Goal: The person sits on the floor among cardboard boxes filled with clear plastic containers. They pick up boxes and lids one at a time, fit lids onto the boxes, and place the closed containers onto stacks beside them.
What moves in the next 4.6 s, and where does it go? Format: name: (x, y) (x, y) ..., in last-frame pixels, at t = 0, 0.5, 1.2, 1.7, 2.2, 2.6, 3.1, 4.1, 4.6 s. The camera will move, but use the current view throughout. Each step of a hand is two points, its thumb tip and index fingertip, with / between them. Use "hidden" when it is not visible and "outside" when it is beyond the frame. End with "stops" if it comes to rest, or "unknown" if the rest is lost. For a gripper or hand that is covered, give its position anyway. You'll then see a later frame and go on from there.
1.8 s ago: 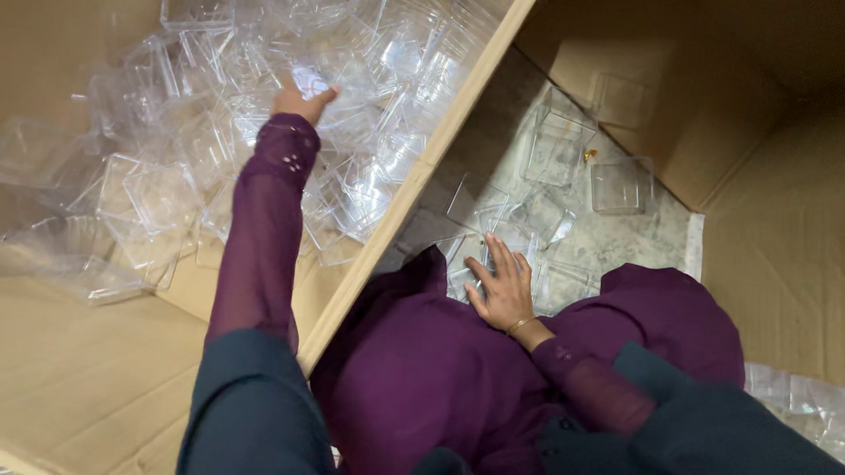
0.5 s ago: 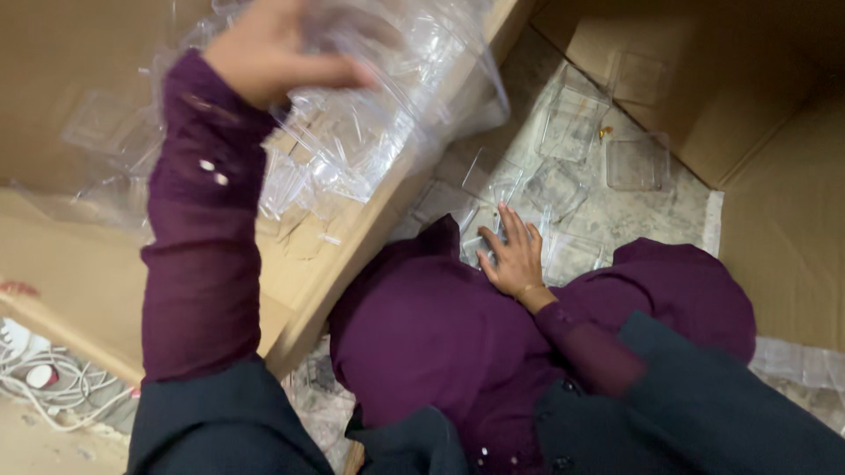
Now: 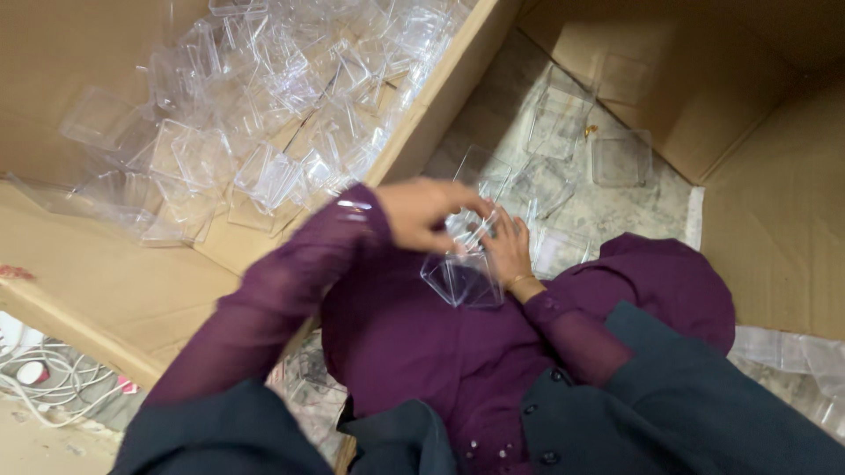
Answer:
bunch of clear plastic container parts: hidden hidden (201, 166) (207, 162) (225, 169) (281, 173) (291, 173) (338, 162) (352, 153)
left hand: (458, 254)/(484, 213) (297, 161)/(304, 137) (235, 168)/(185, 205) (254, 158)/(215, 189) (254, 166)/(207, 203) (272, 157)/(271, 183) (258, 152)/(267, 158) (326, 144)/(304, 154) (335, 140)/(331, 145)

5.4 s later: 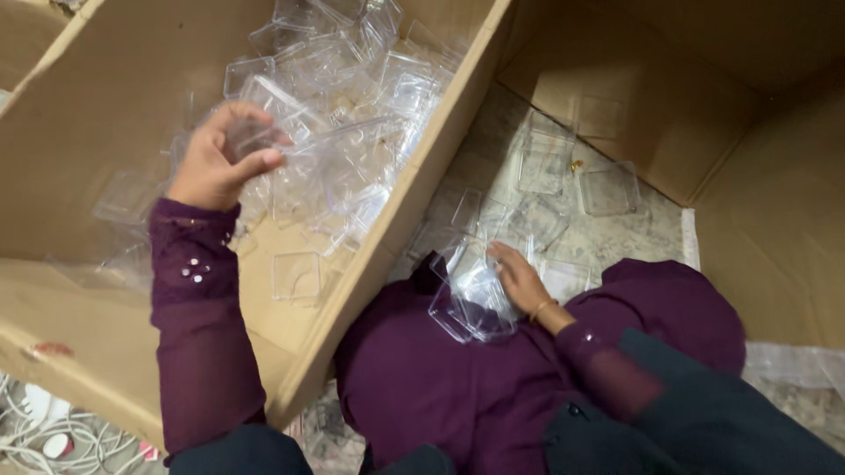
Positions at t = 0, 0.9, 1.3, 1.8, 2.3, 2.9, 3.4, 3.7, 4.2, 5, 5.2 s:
bunch of clear plastic lids: (473, 293) (554, 323) (549, 311) (549, 312) hidden hidden hidden hidden hidden hidden hidden
bunch of clear plastic container parts: (317, 152) (499, 291) (488, 297) stops
left hand: (277, 157)/(264, 125) (514, 293)/(515, 266) (407, 223)/(412, 212) (408, 225)/(420, 216) (437, 227)/(445, 224) (473, 274)/(474, 262) (484, 293)/(484, 280) (486, 288)/(482, 277) (477, 271)/(480, 263) (449, 259)/(439, 246) (448, 254)/(421, 248)
right hand: (496, 265)/(486, 248) (613, 242)/(596, 229) (572, 250)/(559, 240) (567, 255)/(555, 245) (552, 271)/(560, 246) (527, 312)/(534, 284) (532, 322)/(531, 293) (531, 319)/(527, 289) (557, 298)/(573, 265) (586, 300)/(594, 274) (572, 291)/(590, 255)

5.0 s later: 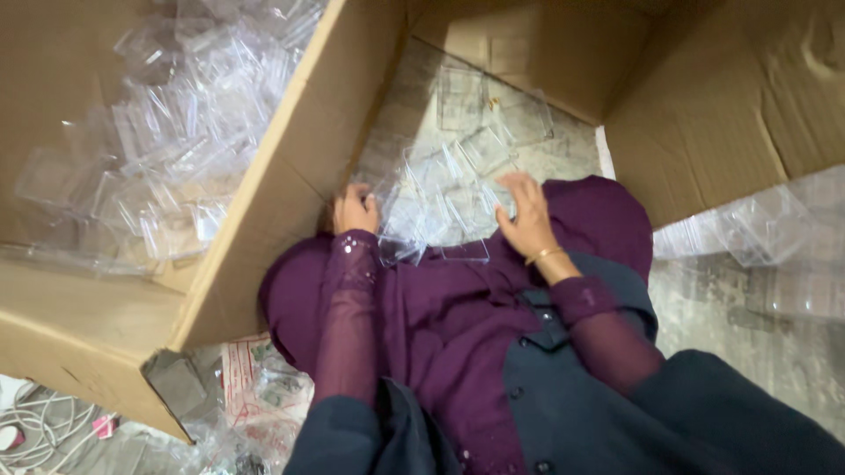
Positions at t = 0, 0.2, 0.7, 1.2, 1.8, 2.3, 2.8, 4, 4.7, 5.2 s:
left hand: (374, 194)/(364, 184) (376, 194)/(353, 195) (396, 209)/(369, 187) (398, 210)/(372, 186) (303, 131)/(320, 96) (468, 129)/(482, 127) (384, 194)/(381, 184) (383, 190)/(379, 183) (383, 185)/(382, 182) (342, 169)/(355, 160)
right hand: (500, 208)/(501, 180) (494, 208)/(503, 171) (478, 210)/(479, 183) (480, 216)/(476, 198) (437, 131)/(435, 88) (546, 104)/(551, 89) (450, 216)/(456, 193) (448, 217)/(454, 194) (449, 217)/(453, 194) (557, 142)/(544, 139)

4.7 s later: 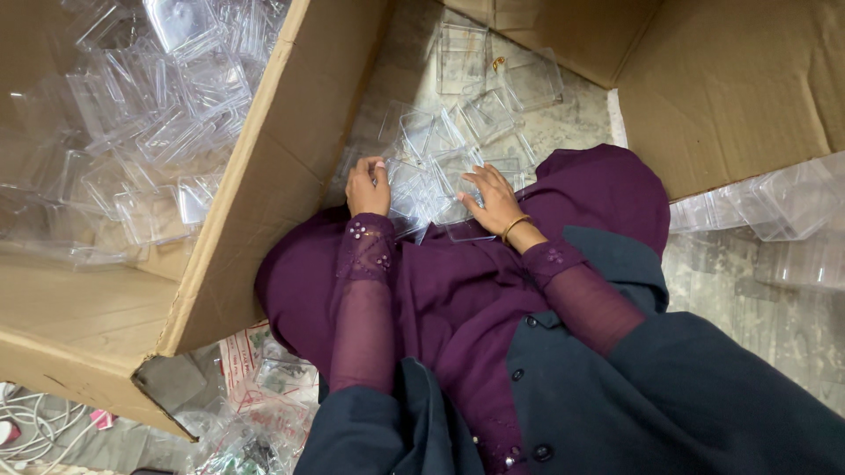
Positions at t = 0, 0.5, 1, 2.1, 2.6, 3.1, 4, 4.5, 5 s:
clear plastic box: hidden hidden hidden hidden hidden hidden (379, 168) (380, 172) (404, 183)
left hand: (382, 159)/(379, 156) (336, 143)/(349, 132) (336, 149)/(354, 137) (359, 148)/(387, 144) (357, 153)/(382, 149) (352, 149)/(378, 145) (365, 147)/(358, 136) (347, 157)/(358, 142) (372, 156)/(405, 156)
right hand: (453, 193)/(457, 167) (573, 109)/(555, 104) (537, 108)/(556, 81) (827, 108)/(837, 103) (833, 119)/outside (546, 154)/(558, 123) (436, 216)/(437, 171) (469, 195)/(474, 159) (427, 207)/(432, 170)

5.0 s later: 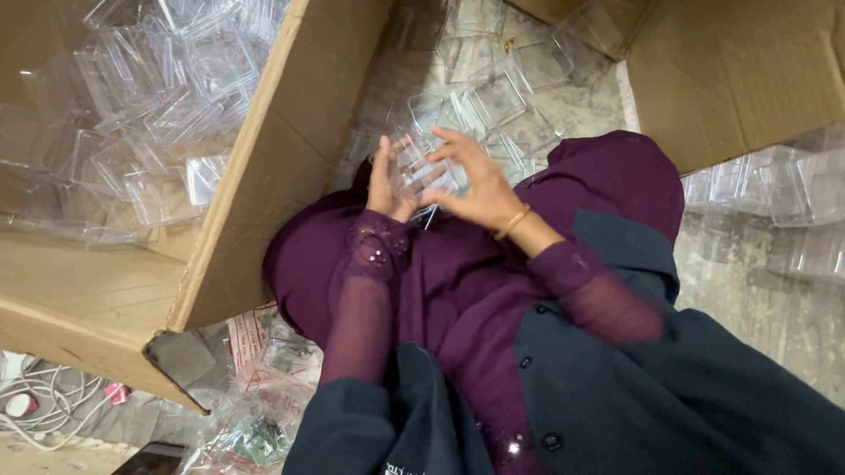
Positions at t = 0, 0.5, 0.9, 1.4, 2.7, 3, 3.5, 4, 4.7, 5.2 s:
clear plastic box: (412, 166) (434, 169) (440, 170) (451, 179) outside outside outside (833, 163) (828, 216) (830, 219)
clear plastic lid: (442, 161) (465, 167) (457, 167) (460, 176) outside outside outside (844, 161) (838, 215) (840, 218)
stack of clear plastic containers: hidden hidden hidden hidden (776, 178) (764, 178) (759, 172) (747, 173) (744, 213) (745, 213)
left hand: (380, 138)/(414, 139) (404, 142)/(436, 144) (416, 146)/(447, 147) (420, 152)/(451, 157) (678, 189)/(687, 204) (734, 185)/(712, 182) (749, 189)/(718, 185) (716, 181)/(701, 177) (718, 202)/(687, 195) (711, 207)/(703, 187)
right hand: (435, 191)/(441, 153) (456, 213)/(453, 121) (450, 215)/(446, 126) (447, 223)/(444, 134) outside outside outside/(832, 188) (815, 166)/(768, 149) (800, 217)/(747, 200) (809, 221)/(753, 203)

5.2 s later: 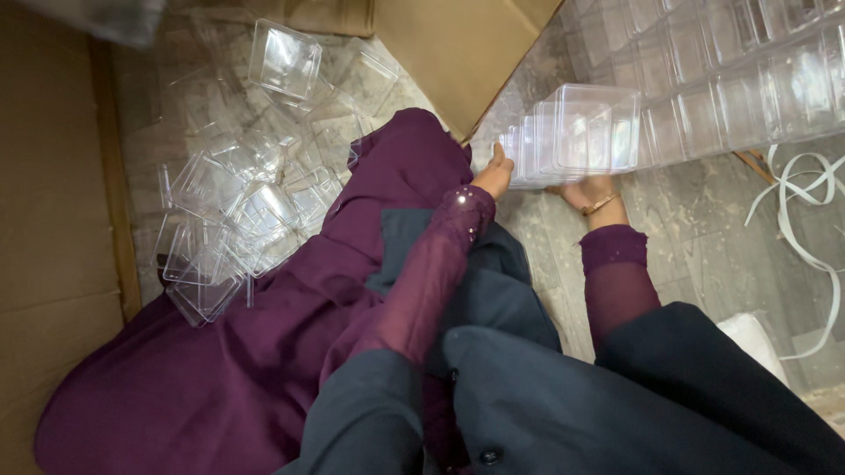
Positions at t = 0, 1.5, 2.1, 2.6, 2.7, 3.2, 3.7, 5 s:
clear plastic box: hidden hidden hidden hidden hidden (216, 159) (106, 191) (169, 268)
left hand: (515, 149)/(506, 129) (514, 132)/(501, 129) (516, 132)/(511, 163) (446, 157)/(459, 147) (360, 157)/(367, 142) (244, 153)/(213, 128) (120, 229)/(41, 214) (104, 260)/(153, 230)
right hand: (592, 130)/(549, 128) (548, 174)/(560, 150) (495, 174)/(577, 164) (492, 181)/(570, 162) (503, 197)/(560, 181) (381, 174)/(377, 139) (161, 112)/(90, 34) (212, 252)/(199, 221)

